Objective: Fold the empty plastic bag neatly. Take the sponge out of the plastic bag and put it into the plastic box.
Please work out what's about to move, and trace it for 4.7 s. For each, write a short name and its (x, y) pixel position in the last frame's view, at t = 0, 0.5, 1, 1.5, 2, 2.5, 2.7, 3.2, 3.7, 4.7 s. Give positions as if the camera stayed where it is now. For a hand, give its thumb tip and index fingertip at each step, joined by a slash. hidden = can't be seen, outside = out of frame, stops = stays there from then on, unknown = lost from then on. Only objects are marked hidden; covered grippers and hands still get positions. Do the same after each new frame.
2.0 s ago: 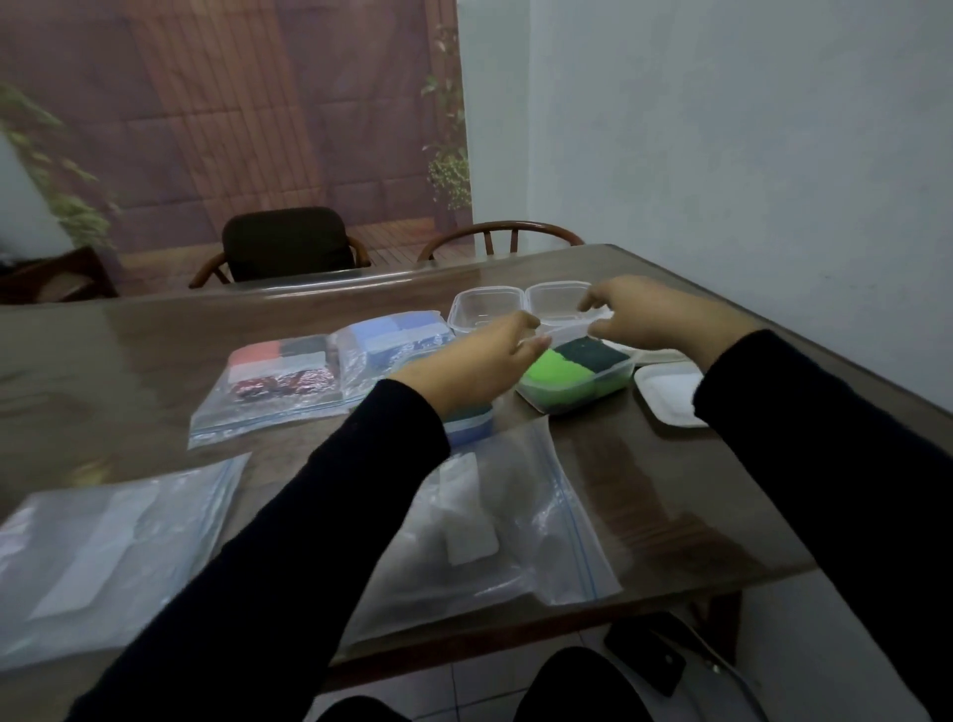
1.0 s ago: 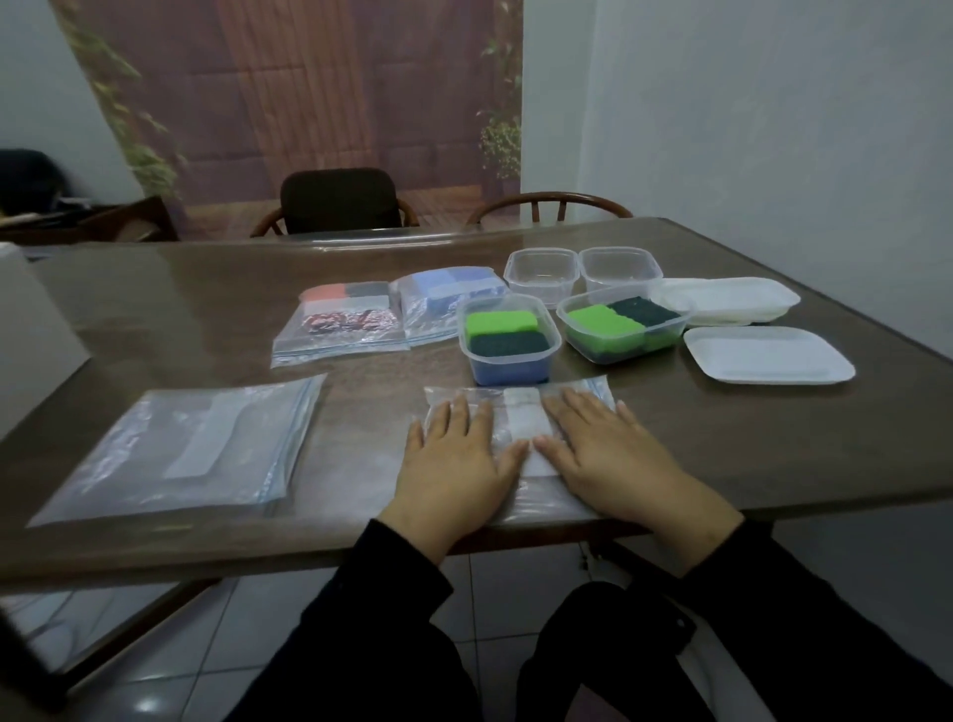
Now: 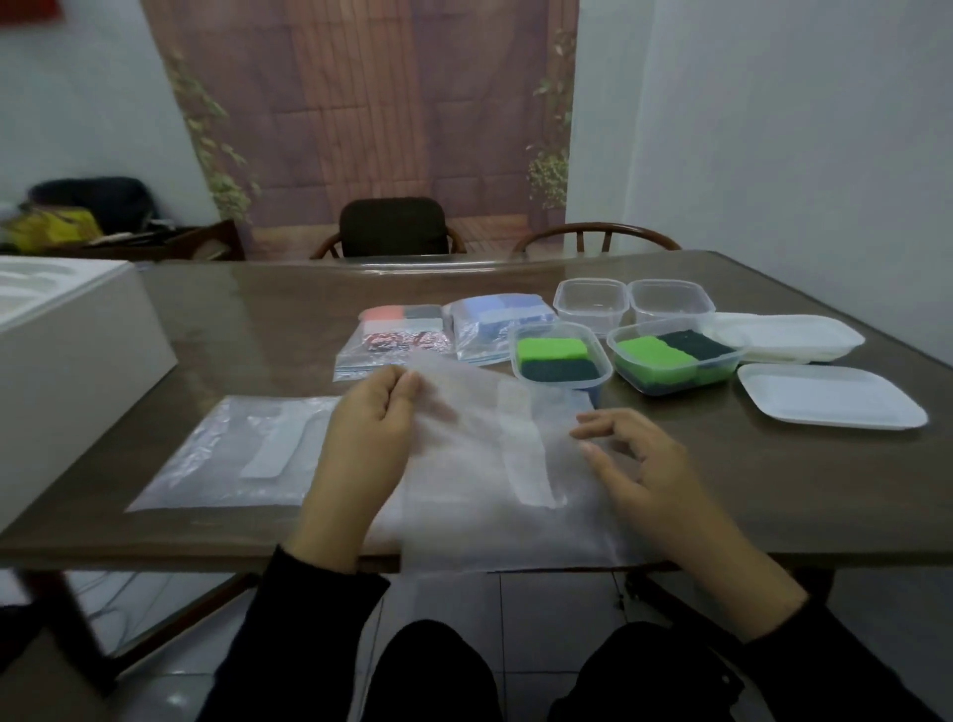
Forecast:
clear zip bag with white label: (506, 469) (330, 435) (281, 450) (266, 452) stops
clear zip bag with white label: (396, 338) (396, 338) (396, 338) (396, 338) (406, 333) (403, 328) (381, 292) (370, 310) (543, 430) (585, 464)
red sponge with dark green scouring pad: (424, 314) (424, 314) (424, 314) (424, 314) (424, 314) (419, 326) (371, 319) (316, 359) (384, 384) (509, 430)
red sponge: (383, 314) (383, 314) (383, 314) (383, 314) (383, 316) (380, 319) (381, 301) (376, 368) (509, 481) (563, 514)
left hand: (409, 367)/(429, 393) (240, 356)/(259, 374) (210, 409)/(199, 409) (246, 396)/(231, 380) (394, 374)/(404, 348) (373, 344)/(367, 341) (332, 293)/(330, 298) (356, 198)/(365, 212) (559, 368)/(568, 395) (632, 434)/(644, 445)
right hand: (580, 444)/(568, 436) (397, 433)/(403, 408) (340, 443)/(346, 421) (378, 427)/(387, 399) (584, 351)/(571, 357) (611, 349)/(597, 354) (613, 348)/(597, 353) (610, 339)/(592, 345) (591, 382)/(576, 393) (633, 429)/(649, 454)

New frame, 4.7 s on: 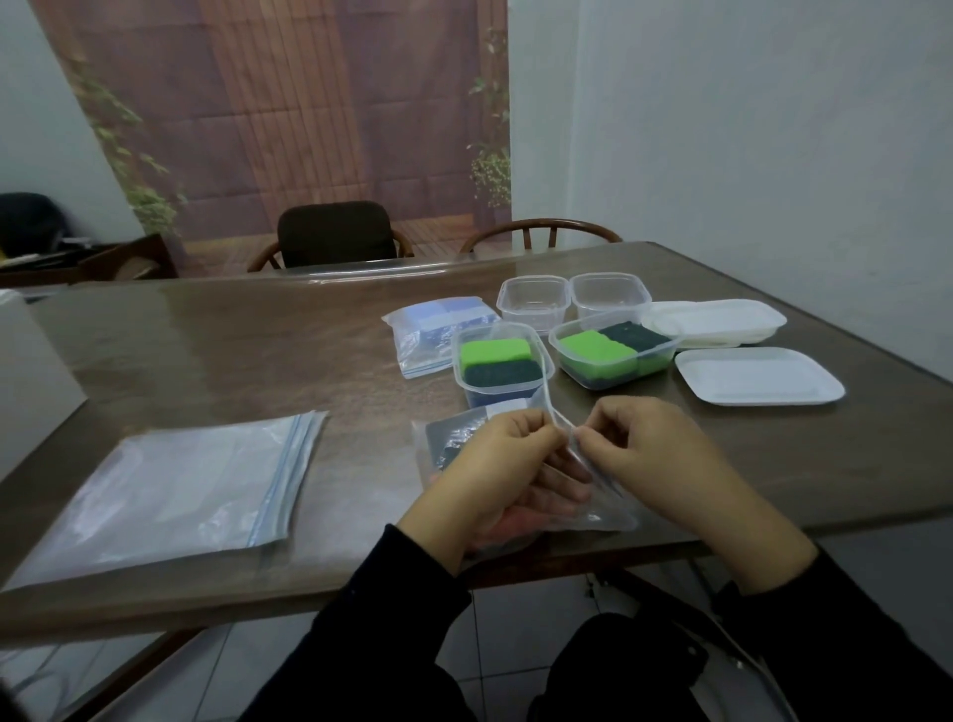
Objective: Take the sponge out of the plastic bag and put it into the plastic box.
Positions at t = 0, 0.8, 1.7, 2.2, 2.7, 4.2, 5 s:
red sponge with dark green scouring pad: (454, 439) (453, 436) (486, 434) (490, 427) (496, 422) (534, 298) (539, 320)
red sponge: (514, 521) (513, 522) (493, 500) (513, 493) (513, 494) (489, 492) (489, 492)
left hand: (572, 435)/(582, 446) (559, 441)/(560, 457) (458, 420)/(420, 412) (501, 436)/(460, 418) (503, 445)/(466, 400) (524, 316)/(512, 319) (531, 313)/(516, 312)
right hand: (573, 429)/(589, 453) (566, 418)/(566, 416) (550, 458)/(542, 428) (539, 417)/(526, 430) (554, 416)/(538, 416) (541, 285)/(543, 284) (547, 306)/(521, 314)

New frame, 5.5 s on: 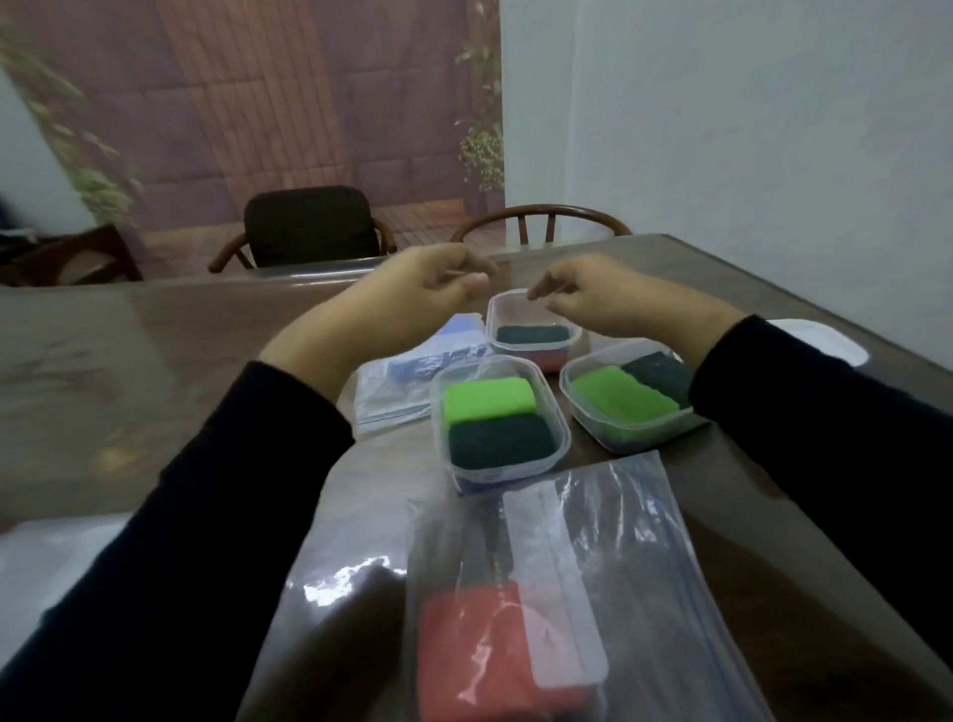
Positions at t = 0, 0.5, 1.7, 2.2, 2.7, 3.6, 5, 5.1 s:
clear zip bag with white label: (566, 595) (566, 595) (541, 558) (547, 556) (563, 536) (568, 587) stops
red sponge: (491, 649) (491, 649) (507, 656) (542, 608) (743, 502) (583, 263) (538, 309) (538, 313)
left hand: (491, 275)/(503, 270) (454, 492)/(476, 471) (455, 545)/(476, 522) (522, 688)/(482, 525) (518, 696)/(485, 534) (545, 329)/(541, 323) (524, 318)/(528, 296) (521, 321)/(529, 302)
right hand: (549, 296)/(526, 299) (650, 450)/(624, 449) (544, 665)/(534, 624) (560, 586)/(551, 560) (790, 461)/(779, 477) (609, 256)/(593, 234) (552, 298)/(536, 299) (551, 306)/(533, 305)

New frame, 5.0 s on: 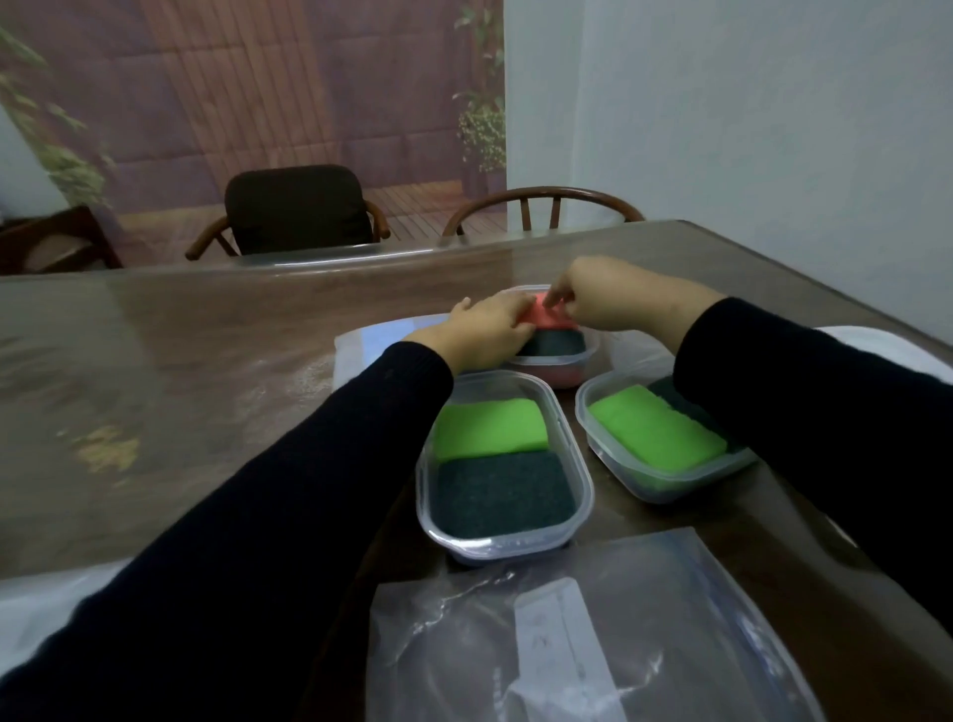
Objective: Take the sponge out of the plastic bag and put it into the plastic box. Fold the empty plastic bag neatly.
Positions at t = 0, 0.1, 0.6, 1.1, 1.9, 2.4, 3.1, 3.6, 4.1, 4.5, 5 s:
clear zip bag with white label: (581, 640) (581, 640) (581, 640) (581, 640) (554, 620) (543, 641) (490, 611) (501, 635) outside outside hidden
left hand: (529, 322)/(535, 294) (526, 326)/(535, 302) (524, 314)/(516, 309) (505, 330)/(500, 286) outside/(497, 609) (422, 628)/(377, 600) (181, 537)/(265, 479) (296, 568)/(329, 626) outside outside outside
right hand: (563, 299)/(544, 299) (562, 308)/(540, 305) (565, 317)/(538, 312) (550, 308)/(530, 304) (601, 706)/(589, 594) (681, 651)/(686, 572) (697, 537)/(652, 549) (725, 507)/(706, 545) (219, 594)/(243, 402) (106, 668)/(118, 639) (173, 593)/(207, 587)

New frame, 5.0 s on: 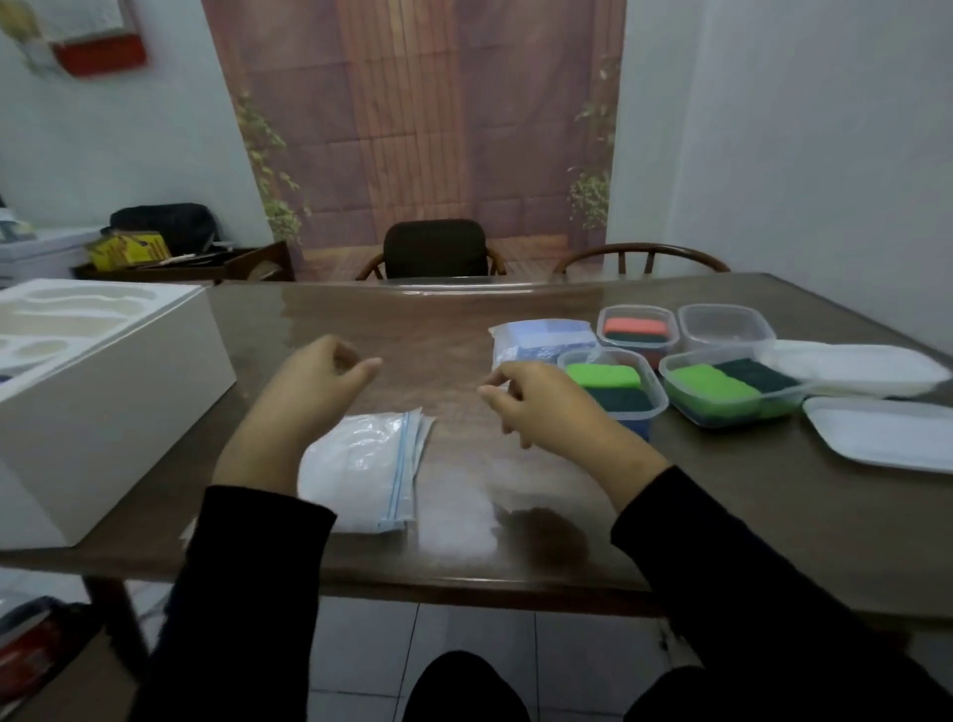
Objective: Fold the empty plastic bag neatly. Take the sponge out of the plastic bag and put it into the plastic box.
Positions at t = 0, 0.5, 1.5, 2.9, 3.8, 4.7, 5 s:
clear zip bag with blue seal: (536, 344) (543, 343) (472, 318) (563, 499) (559, 495) (573, 506) (574, 517)
blue sponge: (567, 333) (572, 331) (463, 353) (499, 461) (500, 460) (502, 453) (507, 453)
blue sponge: (527, 335) (532, 334) (439, 337) (552, 539) (549, 535) (561, 536) (563, 539)
left hand: (380, 354)/(361, 357) (544, 386)/(542, 383) (429, 199)/(441, 210) (643, 479)/(643, 486) (647, 464)/(639, 475) (616, 456)/(630, 465) (631, 468)/(633, 480)
right hand: (479, 382)/(481, 392) (715, 363)/(706, 373) (703, 372)/(693, 382) (643, 464)/(631, 478) (645, 480)/(648, 494) (627, 460)/(610, 458) (623, 520)/(605, 457)

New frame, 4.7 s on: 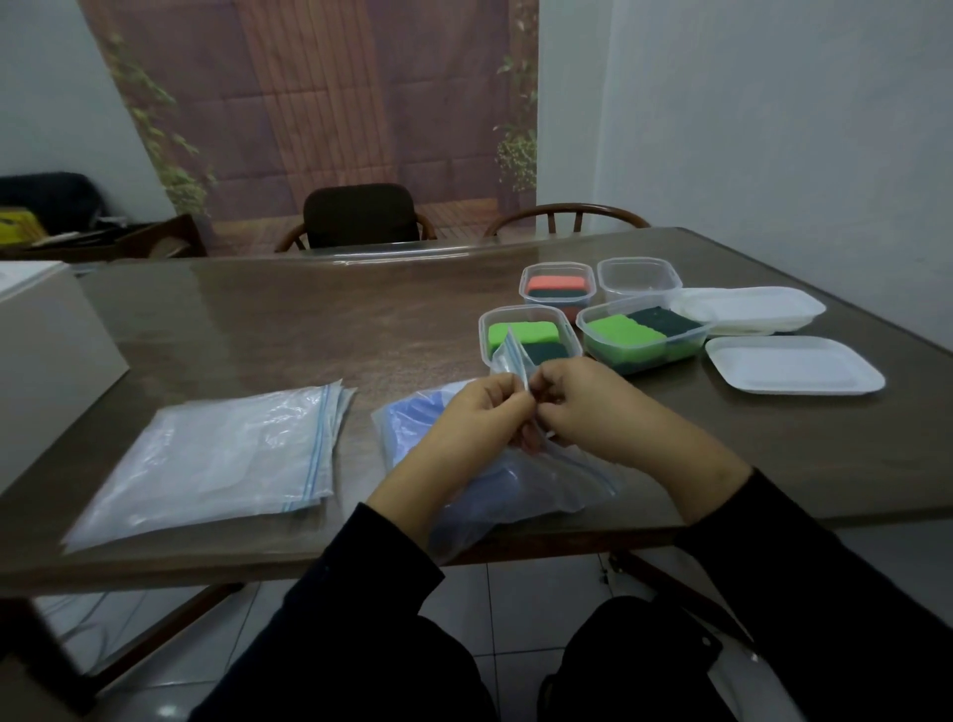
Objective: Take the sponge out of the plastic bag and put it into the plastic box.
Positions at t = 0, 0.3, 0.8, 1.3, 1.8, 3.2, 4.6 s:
clear zip bag with blue seal: (499, 462) (500, 472) (521, 459) (550, 456) (556, 451) (550, 469) (550, 469)
blue sponge: (421, 417) (426, 416) (471, 423) (502, 419) (540, 404) (656, 260) (621, 297)
blue sponge: (488, 491) (490, 494) (495, 482) (510, 487) (515, 487) (480, 488) (480, 488)
left hand: (530, 408)/(542, 414) (541, 417)/(544, 428) (465, 410)/(425, 392) (503, 413)/(463, 383) (489, 426)/(483, 376) (613, 283)/(616, 290) (632, 296)/(598, 271)
right hand: (542, 410)/(525, 410) (539, 468)/(522, 409) (562, 436)/(542, 427) unknown

